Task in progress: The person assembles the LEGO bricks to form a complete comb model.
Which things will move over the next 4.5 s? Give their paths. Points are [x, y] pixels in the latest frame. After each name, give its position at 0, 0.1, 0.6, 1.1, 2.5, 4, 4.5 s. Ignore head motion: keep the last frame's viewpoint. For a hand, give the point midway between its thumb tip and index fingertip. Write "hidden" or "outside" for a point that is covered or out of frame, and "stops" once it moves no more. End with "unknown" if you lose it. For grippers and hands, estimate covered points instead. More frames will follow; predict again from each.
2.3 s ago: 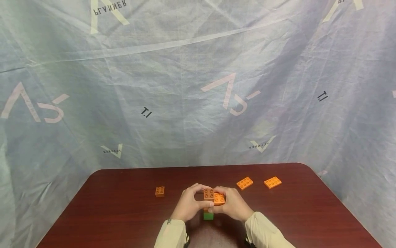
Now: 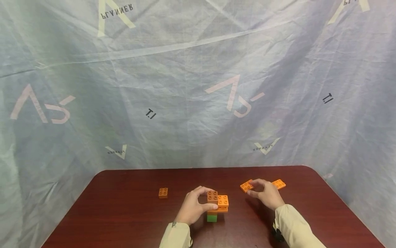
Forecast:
flat orange 2x4 LEGO plate: [249, 185] [248, 186] [248, 185] [246, 186] [242, 186] [222, 187] [218, 189]
right hand: [249, 189] [250, 188] [253, 187] [247, 186] [241, 188] [221, 189] [216, 191]

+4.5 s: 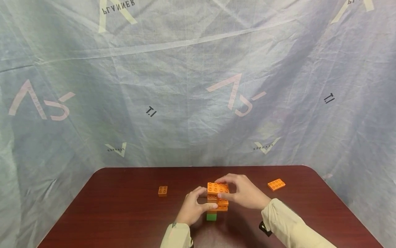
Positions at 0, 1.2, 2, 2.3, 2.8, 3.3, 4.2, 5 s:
left hand: [217, 198] [217, 198] [217, 198] [218, 199] [218, 200] [216, 200] [186, 189] [166, 189]
right hand: [216, 190] [216, 194] [216, 195] [214, 196] stops

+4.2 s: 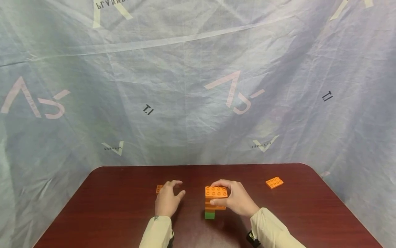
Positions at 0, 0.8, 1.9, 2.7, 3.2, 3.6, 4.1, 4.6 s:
brown 2x2 LEGO brick: [160, 189] [162, 188] [165, 188] [172, 183] [182, 177] [193, 175] [206, 180] [211, 186]
left hand: [184, 188] [164, 188] [165, 190] [172, 183] [184, 177] [195, 175] [209, 182] [214, 187]

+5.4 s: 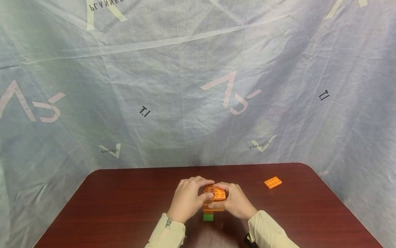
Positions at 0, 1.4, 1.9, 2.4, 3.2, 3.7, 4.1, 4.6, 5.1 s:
flat orange 2x4 LEGO plate: [273, 183] [273, 183] [273, 183] [273, 183] [273, 183] [273, 183] [271, 186] [268, 187] [264, 184]
right hand: [208, 198] [209, 198] [229, 195] [250, 186] [274, 184] [275, 183] [271, 186] [268, 187] [264, 185]

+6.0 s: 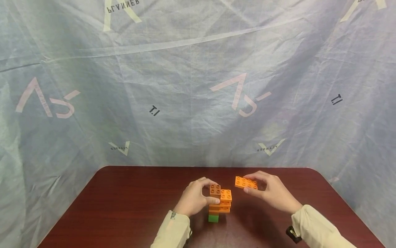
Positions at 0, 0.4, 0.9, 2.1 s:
flat orange 2x4 LEGO plate: [246, 183] [233, 185] [222, 186] [221, 188]
right hand: [244, 184] [230, 185] [218, 187] [217, 189]

